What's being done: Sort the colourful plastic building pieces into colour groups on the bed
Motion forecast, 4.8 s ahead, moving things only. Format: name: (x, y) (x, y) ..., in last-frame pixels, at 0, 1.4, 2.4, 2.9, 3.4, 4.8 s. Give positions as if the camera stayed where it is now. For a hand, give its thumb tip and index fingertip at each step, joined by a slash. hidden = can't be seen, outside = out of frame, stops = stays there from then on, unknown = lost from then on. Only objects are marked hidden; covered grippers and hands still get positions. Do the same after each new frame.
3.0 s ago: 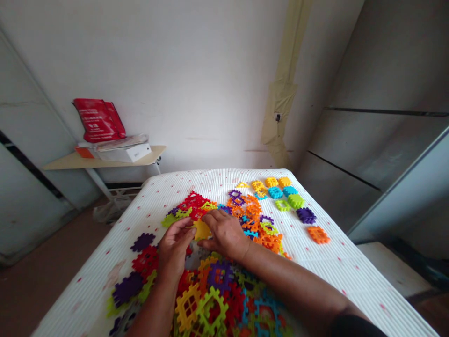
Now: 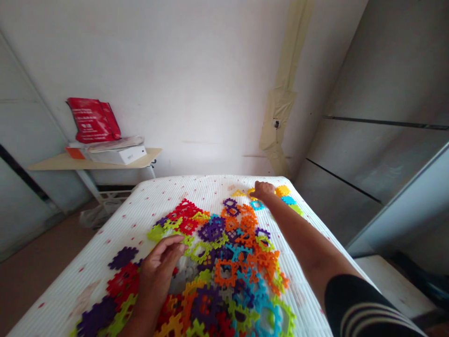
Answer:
right hand: (251, 194)/(257, 188) (248, 193)/(255, 186) (251, 195)/(249, 183) (255, 197)/(246, 183) (257, 201)/(256, 194) (258, 198)/(257, 194)

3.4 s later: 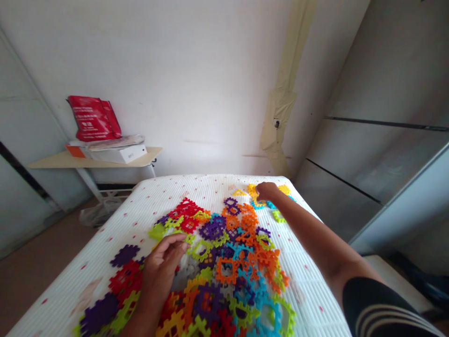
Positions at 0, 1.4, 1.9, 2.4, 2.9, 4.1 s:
yellow open-frame building piece: (257, 198) (256, 198) (257, 198) (265, 224) (262, 215) (251, 187)
right hand: (258, 200)/(257, 194) (259, 197)/(257, 194) (261, 194)/(257, 194) (274, 228)/(268, 225) (265, 221)/(256, 209) (251, 192)/(247, 182)

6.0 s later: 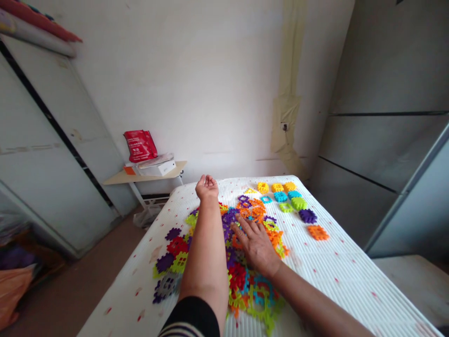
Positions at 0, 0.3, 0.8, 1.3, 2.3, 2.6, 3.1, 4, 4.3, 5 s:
yellow window building piece: hidden hidden hidden hidden hidden hidden hidden (228, 283) (226, 282) (214, 276)
left hand: (201, 173)/(204, 173) (199, 166)/(201, 167) (157, 243)/(156, 240) (150, 283)/(147, 273) (171, 304)/(167, 274) outside/(187, 291) (219, 313)/(215, 270) (220, 299)/(226, 283) (216, 294)/(224, 284) (205, 286)/(209, 268)
right hand: (244, 239)/(230, 225) (273, 230)/(264, 220) (286, 225)/(280, 222) (288, 226)/(282, 223) (285, 227)/(280, 225) (284, 226)/(278, 225) (234, 265)/(227, 254) (243, 247)/(240, 240) (249, 244)/(246, 236) (249, 243)/(247, 237)

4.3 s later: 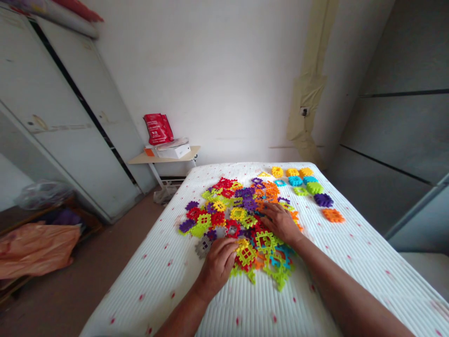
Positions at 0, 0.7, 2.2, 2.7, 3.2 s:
yellow window building piece: (241, 245) (230, 240) (291, 169) stops
pile of colourful building pieces: (241, 223) (241, 223) (236, 208) stops
left hand: (232, 253)/(239, 247) (222, 246)/(226, 232) unknown
right hand: (262, 218)/(259, 212) (262, 217)/(260, 213) (293, 168)/(296, 168) (311, 162)/(306, 161) (288, 165)/(285, 165)

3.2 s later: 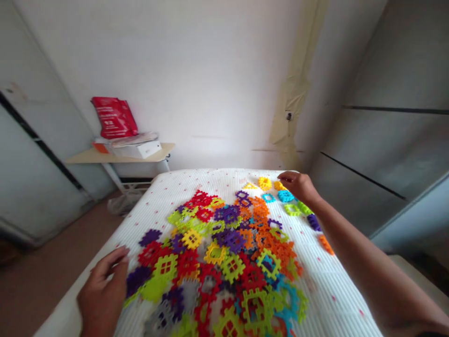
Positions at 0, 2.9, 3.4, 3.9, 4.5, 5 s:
right hand: (282, 182)/(277, 181) (293, 320)/(258, 285) unknown

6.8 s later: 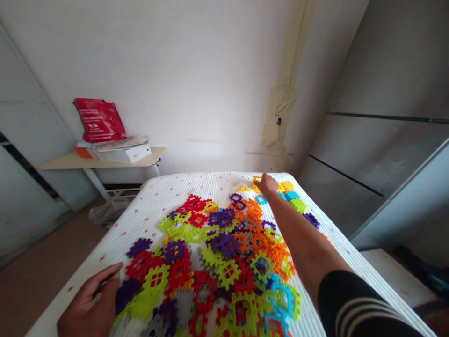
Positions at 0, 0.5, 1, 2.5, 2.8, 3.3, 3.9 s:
yellow solid building piece: hidden hidden hidden (231, 234) (236, 234) (238, 230) (247, 220)
left hand: (116, 273)/(116, 267) (117, 273)/(117, 266) (119, 275)/(122, 266) (144, 274)/(147, 265) stops
right hand: (256, 181)/(263, 179) (254, 183)/(261, 179) (231, 227)/(227, 225) (236, 224)/(237, 231) (239, 221)/(242, 231) (235, 236)/(242, 222) (261, 218)/(250, 207)

